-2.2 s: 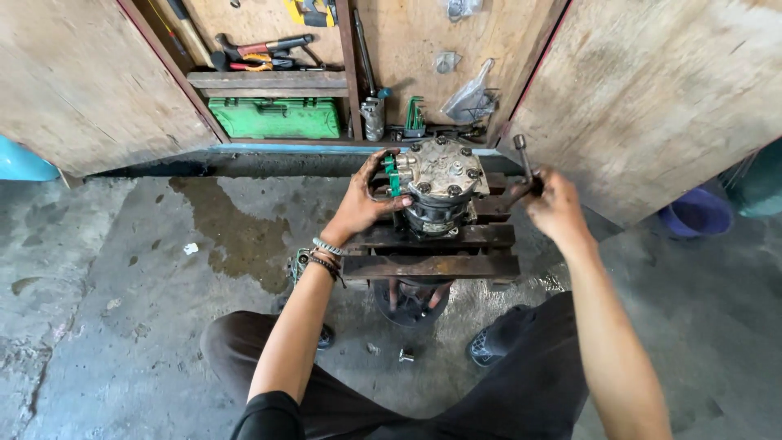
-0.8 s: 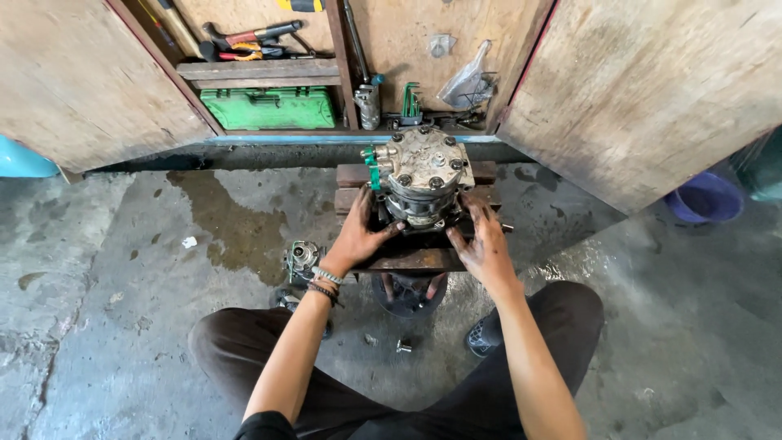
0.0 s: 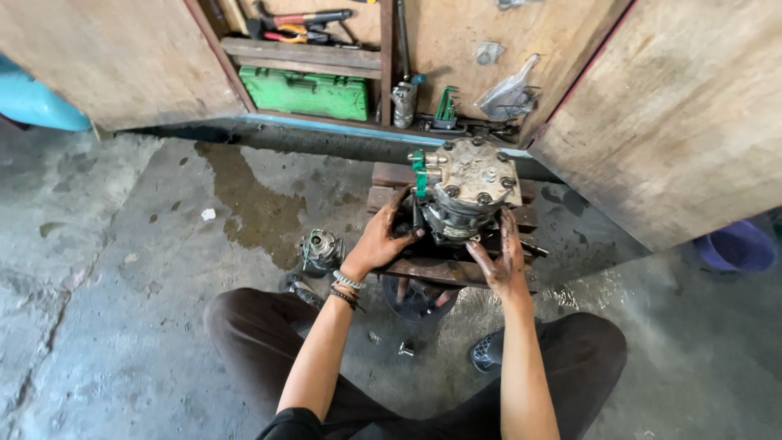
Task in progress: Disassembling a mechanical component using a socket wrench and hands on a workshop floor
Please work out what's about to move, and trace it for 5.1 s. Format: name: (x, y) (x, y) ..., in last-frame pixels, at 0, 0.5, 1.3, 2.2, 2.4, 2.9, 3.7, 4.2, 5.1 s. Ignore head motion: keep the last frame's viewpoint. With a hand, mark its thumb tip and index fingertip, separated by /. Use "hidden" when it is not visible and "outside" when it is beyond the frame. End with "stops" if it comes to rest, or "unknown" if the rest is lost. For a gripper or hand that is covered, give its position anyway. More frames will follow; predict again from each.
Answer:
left hand: (424, 238)/(411, 187) (417, 219)/(418, 193) (426, 220)/(416, 188) (429, 223)/(418, 190) (430, 222)/(419, 189) (440, 255)/(420, 188) (442, 257)/(416, 196) (437, 258)/(412, 197) (438, 272)/(413, 207)
right hand: (468, 243)/(496, 209) (467, 241)/(497, 207) (497, 263)/(508, 222) (458, 212)/(457, 199) (480, 231)/(485, 229) (484, 232)/(494, 202) (503, 210)/(479, 203) (459, 236)/(462, 197) (505, 211)/(488, 181)

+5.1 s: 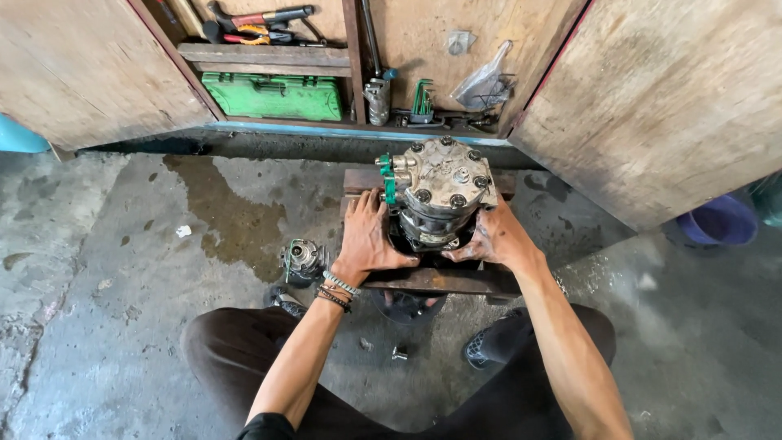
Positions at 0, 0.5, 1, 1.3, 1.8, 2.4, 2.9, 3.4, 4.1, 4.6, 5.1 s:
metal compressor with green port caps: (440, 191) (444, 175) (436, 175) (432, 180) (429, 220) (427, 217) (426, 204) (428, 196) (422, 172) (420, 170) (419, 190)
left hand: (420, 266)/(390, 203) (422, 256)/(391, 183) (430, 236)/(385, 180) (437, 226)/(387, 194) (436, 228)/(384, 244) (437, 197)/(386, 231) (404, 183)/(427, 166) (405, 172)/(395, 182) (382, 162)/(396, 141) (381, 155)/(383, 152) (395, 155)/(388, 174)
right hand: (479, 199)/(461, 170) (454, 201)/(441, 154) (490, 194)/(456, 171) (463, 221)/(451, 199) (455, 232)/(459, 227) (466, 215)/(466, 226) (445, 202)/(474, 204) (456, 178)/(483, 169) (452, 153)/(467, 153) (453, 153)/(469, 154) (442, 167)/(451, 172)

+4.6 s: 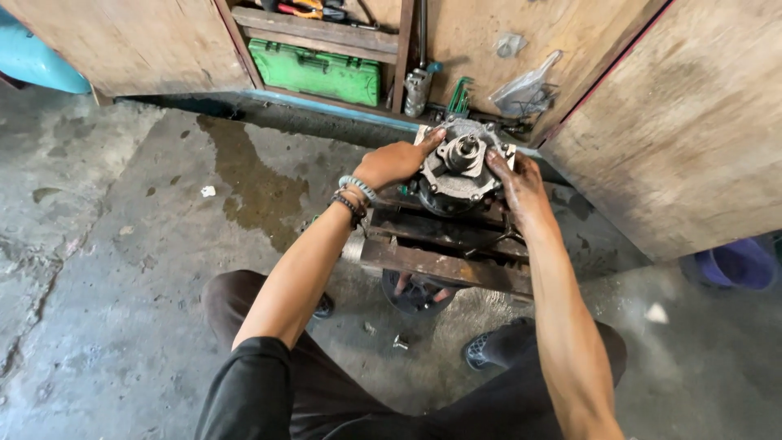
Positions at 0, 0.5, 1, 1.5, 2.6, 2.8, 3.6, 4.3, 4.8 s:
metal compressor with green port caps: (459, 167) (459, 186) stops
left hand: (423, 146)/(424, 144) (441, 147)/(427, 167) (425, 165)/(431, 155) (402, 189)/(396, 167) (409, 196)/(399, 177) (406, 196)/(398, 178) (402, 202)/(397, 174) (399, 209)/(396, 175) (398, 209)/(395, 174)
right hand: (495, 156)/(509, 160) (486, 167)/(492, 174) (499, 169)/(499, 181) (502, 201)/(508, 195) (499, 212)/(499, 214) stops

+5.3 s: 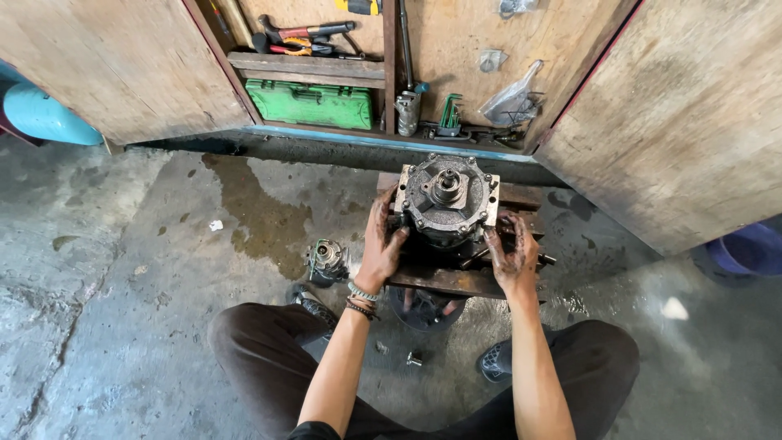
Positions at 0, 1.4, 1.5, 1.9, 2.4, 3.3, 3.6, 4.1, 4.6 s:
left hand: (407, 231)/(397, 187) (449, 181)/(445, 173) (450, 181)/(443, 175) (451, 176)/(437, 178) (455, 186)/(455, 163) (457, 191)/(452, 172) (457, 187)/(442, 173) (441, 186)/(441, 172) (444, 183)/(442, 172)

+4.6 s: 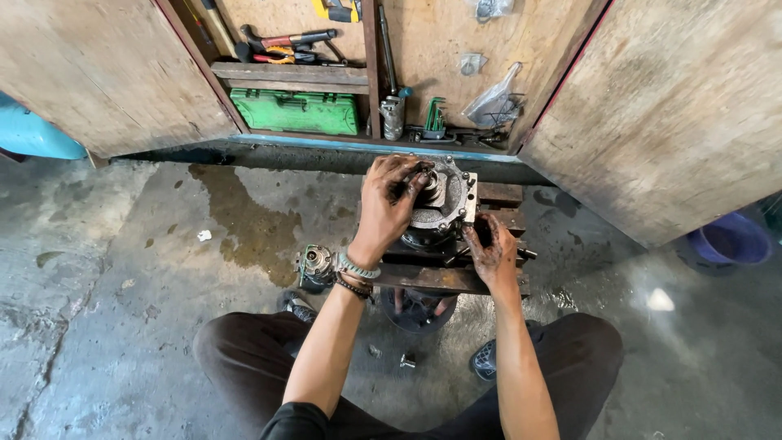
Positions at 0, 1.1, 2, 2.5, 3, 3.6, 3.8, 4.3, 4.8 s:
dark three-way socket wrench: (485, 244) (484, 244) (523, 217) (495, 111) (448, 115) (443, 115) (433, 118) (418, 120) (428, 109)
right hand: (464, 225)/(475, 219) (474, 250)/(475, 231) (520, 213)/(518, 205) (511, 136)/(503, 112) (503, 104)/(459, 105) (447, 144)/(457, 133) (446, 149)/(450, 141) (475, 142)/(419, 117) (455, 113)/(444, 123)

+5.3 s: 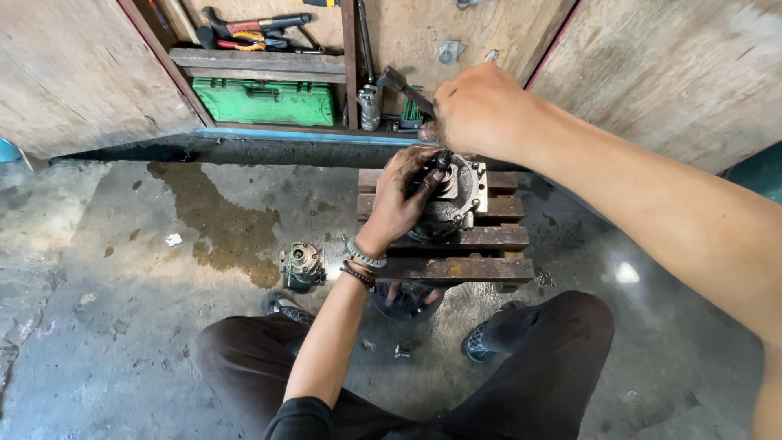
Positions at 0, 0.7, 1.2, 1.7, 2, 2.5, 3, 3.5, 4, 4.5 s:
dark three-way socket wrench: (440, 115) (454, 86) (480, 96) (466, 98) (465, 103) (456, 114) (451, 114) (484, 95) (460, 104) (448, 120)
right hand: (460, 125)/(467, 126) (448, 108)/(472, 95) (492, 116)/(463, 123) (481, 115)/(470, 131) (486, 114)/(480, 128) (455, 128)/(456, 129) (445, 146)/(464, 122) (494, 118)/(474, 126) (471, 119)/(477, 131) (458, 138)/(464, 127)

